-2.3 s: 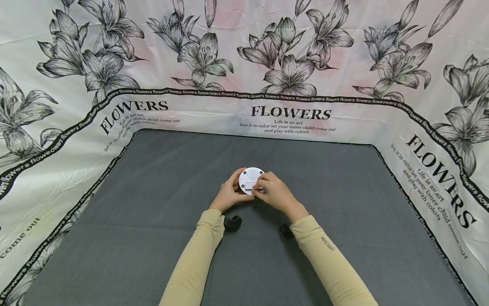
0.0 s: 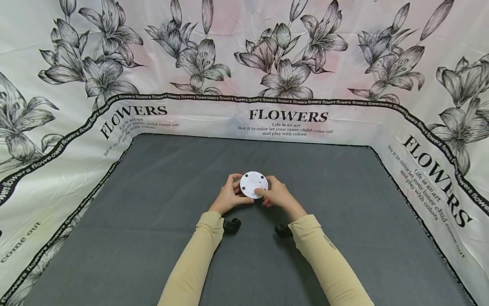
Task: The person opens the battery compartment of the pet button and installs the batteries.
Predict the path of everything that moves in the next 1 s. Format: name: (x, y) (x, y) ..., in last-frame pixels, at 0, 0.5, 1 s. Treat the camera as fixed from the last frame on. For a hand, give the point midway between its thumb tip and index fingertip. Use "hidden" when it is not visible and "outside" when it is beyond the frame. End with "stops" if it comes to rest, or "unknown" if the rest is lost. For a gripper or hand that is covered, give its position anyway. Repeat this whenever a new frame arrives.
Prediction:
round white and pink pet button: (254, 185) (259, 180) (259, 171)
left hand: (252, 187) (253, 175) (254, 169)
right hand: (263, 183) (270, 175) (272, 170)

